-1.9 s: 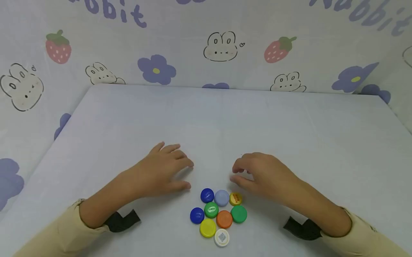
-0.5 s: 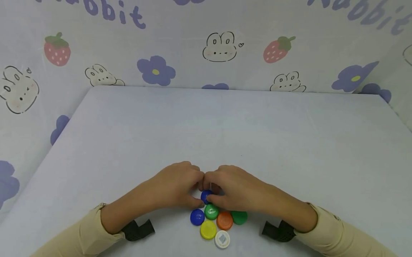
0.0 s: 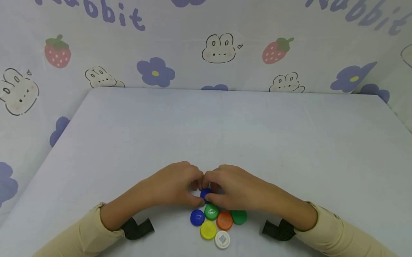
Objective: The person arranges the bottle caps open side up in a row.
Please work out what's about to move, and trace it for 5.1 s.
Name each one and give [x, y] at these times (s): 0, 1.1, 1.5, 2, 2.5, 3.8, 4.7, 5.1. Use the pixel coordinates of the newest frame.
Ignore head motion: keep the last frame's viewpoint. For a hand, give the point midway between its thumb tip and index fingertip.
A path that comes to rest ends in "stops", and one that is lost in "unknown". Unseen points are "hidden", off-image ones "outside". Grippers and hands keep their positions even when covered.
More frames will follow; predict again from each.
dark blue bottle cap: [206, 195] [207, 165] [204, 163] [194, 164] stops
pale blue bottle cap: [223, 200] [223, 200] [223, 200] [223, 200] [223, 200] [223, 199] [223, 198] [217, 177]
left hand: [205, 191] [210, 164] [209, 162] [199, 161] [200, 161] [221, 195] [220, 193] [216, 175]
right hand: [209, 190] [212, 165] [212, 161] [210, 161] [206, 163] [227, 196] [228, 196] [220, 177]

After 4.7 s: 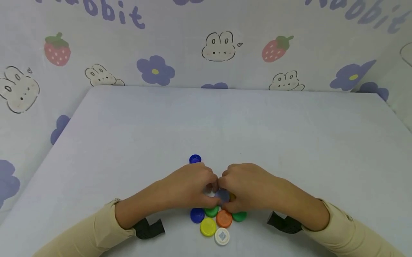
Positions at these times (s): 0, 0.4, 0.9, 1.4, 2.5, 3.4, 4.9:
pale blue bottle cap: [223, 196] [217, 174] [216, 153] [216, 152] [211, 158] stops
left hand: [220, 191] [216, 173] [215, 153] [217, 152] [213, 158] [209, 159] [223, 206]
right hand: [228, 194] [220, 175] [218, 155] [221, 148] [216, 158] [217, 160] [229, 211]

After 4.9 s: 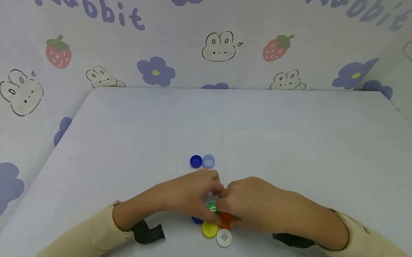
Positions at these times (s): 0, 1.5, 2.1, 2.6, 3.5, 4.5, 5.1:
orange bottle cap: [225, 219] [226, 177] [222, 173] [228, 150] [224, 158] [222, 161] [222, 161]
left hand: [224, 207] [226, 171] [226, 169] [224, 153] [222, 157] stops
right hand: [230, 212] [227, 176] [221, 172] [229, 154] [228, 160] stops

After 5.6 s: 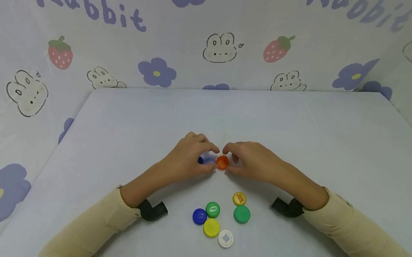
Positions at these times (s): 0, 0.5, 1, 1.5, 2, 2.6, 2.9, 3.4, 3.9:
plain yellow bottle cap: [211, 228] [211, 228] [211, 226] [210, 228] [211, 229] [212, 224] [212, 203] [211, 177] [220, 158]
left hand: [219, 158] [216, 198] [210, 216] [210, 221] [209, 222] [209, 216] [211, 199] [220, 178] [220, 159]
right hand: [228, 160] [227, 185] [222, 217] [219, 222] [218, 225] [217, 218] [217, 199] [218, 178] [223, 159]

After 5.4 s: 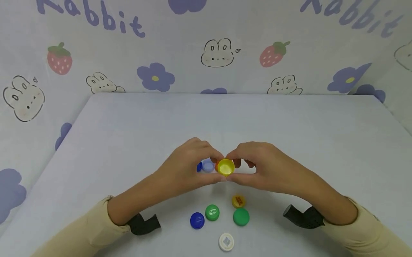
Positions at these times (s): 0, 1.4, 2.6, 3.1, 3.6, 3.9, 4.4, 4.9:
plain green bottle cap: [241, 217] [241, 217] [241, 217] [238, 218] [238, 215] [239, 198] [235, 161] [224, 151]
left hand: [225, 167] [233, 164] [229, 210] [231, 210] [232, 208] [234, 194] [232, 162] [225, 152]
right hand: [229, 169] [238, 165] [251, 210] [247, 212] [246, 210] [247, 197] [237, 164] [229, 155]

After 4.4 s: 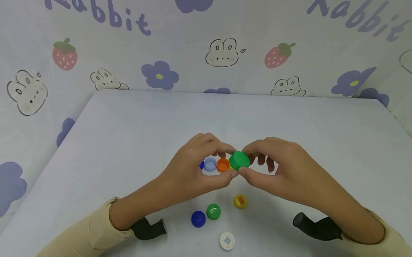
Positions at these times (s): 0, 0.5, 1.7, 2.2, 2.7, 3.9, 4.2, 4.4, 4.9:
plain green bottle cap: [239, 161] [229, 151] [234, 161] [243, 168] [248, 166] stops
left hand: [235, 162] [230, 152] [232, 160] [240, 166] [244, 164] [241, 162] [230, 176] [224, 200] [222, 232]
right hand: [241, 164] [233, 155] [237, 160] [246, 168] [253, 168] [252, 165] [245, 180] [243, 205] [240, 234]

